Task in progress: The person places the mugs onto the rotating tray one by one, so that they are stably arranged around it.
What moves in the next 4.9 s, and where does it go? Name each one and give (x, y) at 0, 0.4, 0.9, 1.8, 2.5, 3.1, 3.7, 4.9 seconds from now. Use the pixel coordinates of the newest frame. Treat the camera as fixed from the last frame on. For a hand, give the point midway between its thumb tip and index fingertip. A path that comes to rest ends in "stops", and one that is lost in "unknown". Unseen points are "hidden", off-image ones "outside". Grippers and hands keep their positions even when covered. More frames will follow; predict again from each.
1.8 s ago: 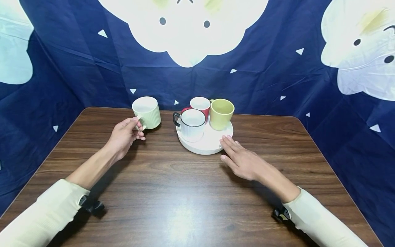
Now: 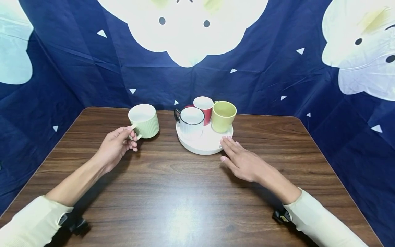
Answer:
pale green ribbed mug: (144, 121) (144, 124) (145, 123) (150, 127) (151, 127) (156, 126) (164, 124) (179, 124)
left hand: (127, 131) (126, 134) (127, 136) (130, 140) (130, 140) (134, 139) (141, 137) (155, 134)

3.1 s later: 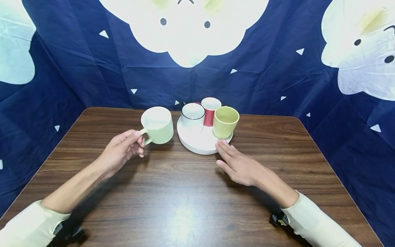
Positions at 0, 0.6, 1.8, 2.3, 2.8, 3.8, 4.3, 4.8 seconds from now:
pale green ribbed mug: (157, 126) (165, 124) (180, 123) (189, 126) (193, 128) (199, 131) stops
left hand: (136, 138) (142, 137) (156, 134) (163, 134) (168, 135) (174, 136) (175, 132) (175, 125)

